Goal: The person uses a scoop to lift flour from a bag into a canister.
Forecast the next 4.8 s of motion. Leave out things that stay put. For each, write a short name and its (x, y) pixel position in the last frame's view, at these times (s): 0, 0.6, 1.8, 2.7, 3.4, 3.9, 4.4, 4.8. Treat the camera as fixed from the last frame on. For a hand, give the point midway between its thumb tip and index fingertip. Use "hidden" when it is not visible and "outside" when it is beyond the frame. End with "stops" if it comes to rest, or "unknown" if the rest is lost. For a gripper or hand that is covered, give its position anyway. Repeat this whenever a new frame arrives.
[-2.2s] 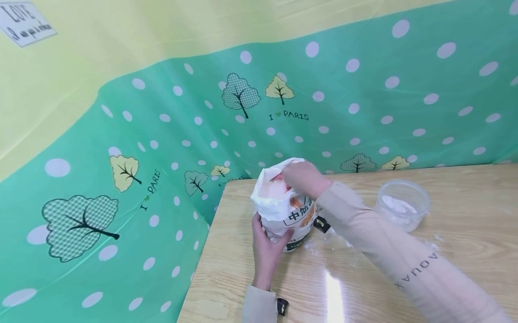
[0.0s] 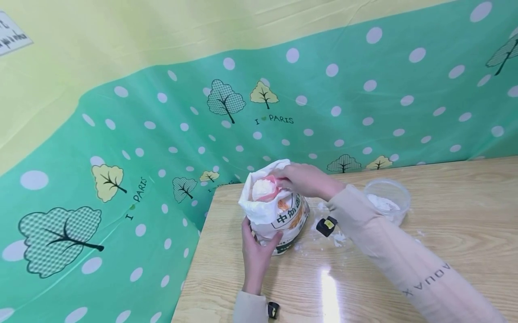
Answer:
pink plastic scoop: (267, 188) (269, 185) (279, 178) (294, 174) (312, 171) (326, 171) (339, 172) (352, 175)
right hand: (270, 181) (275, 181) (288, 177) (304, 175) (323, 174) (338, 174) (354, 175) (367, 178)

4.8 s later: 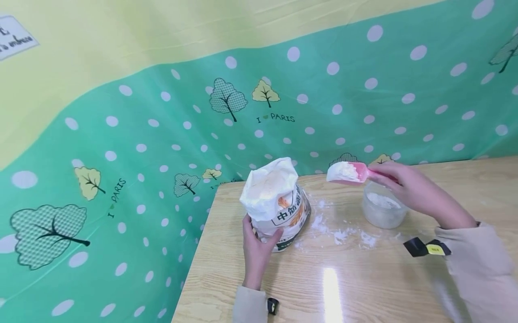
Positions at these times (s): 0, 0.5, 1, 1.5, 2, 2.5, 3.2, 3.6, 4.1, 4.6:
pink plastic scoop: (352, 173) (368, 176) (381, 180) (397, 183) (407, 188) (406, 190) (400, 191) stops
right hand: (367, 176) (384, 179) (398, 181) (416, 185) (428, 189) (423, 193) (415, 194) stops

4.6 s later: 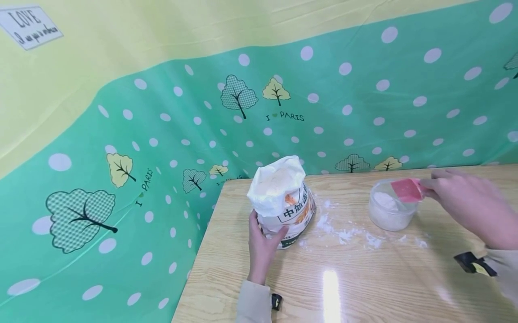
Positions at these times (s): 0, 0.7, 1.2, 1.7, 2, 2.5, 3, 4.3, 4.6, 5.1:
pink plastic scoop: (409, 189) (401, 187) (386, 184) (364, 176) (350, 171) (331, 166) (312, 167) (287, 175) (285, 176) (281, 177)
right hand: (422, 193) (417, 186) (399, 184) (380, 180) (364, 174) (344, 168) (322, 165) (294, 174) (292, 175) (288, 176)

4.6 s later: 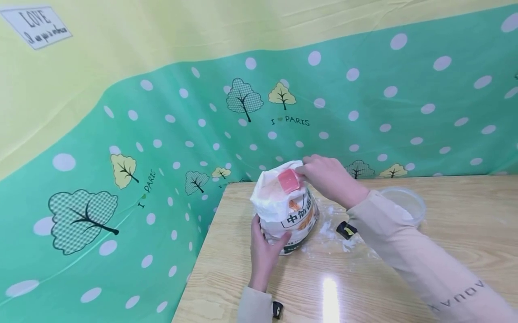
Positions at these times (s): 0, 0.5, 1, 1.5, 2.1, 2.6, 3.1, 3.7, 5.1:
pink plastic scoop: (290, 180) (285, 182) (282, 185) (279, 188) (277, 189) (276, 190) (276, 190) (275, 191) (273, 194)
right hand: (297, 180) (293, 180) (288, 180) (285, 186) (285, 184) (282, 190) (278, 193) (276, 194) (273, 196)

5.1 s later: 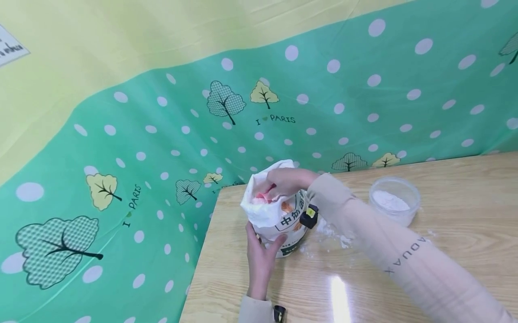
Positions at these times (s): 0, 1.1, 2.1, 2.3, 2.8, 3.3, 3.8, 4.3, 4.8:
pink plastic scoop: (262, 197) (268, 193) (271, 188) (272, 187) (276, 185) (281, 183) (286, 180) (293, 179) (297, 178)
right hand: (262, 199) (273, 189) (281, 183) (283, 182) (289, 179) (293, 177) (297, 175) (306, 174) (311, 174)

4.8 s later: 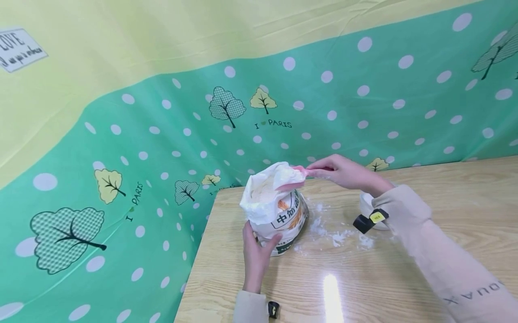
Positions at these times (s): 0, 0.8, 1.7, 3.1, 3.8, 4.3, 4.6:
pink plastic scoop: (293, 178) (312, 176) (329, 178) (362, 184) (378, 187) (384, 189) (390, 190)
right hand: (306, 173) (325, 173) (344, 177) (380, 182) (397, 187) (404, 188) (411, 188)

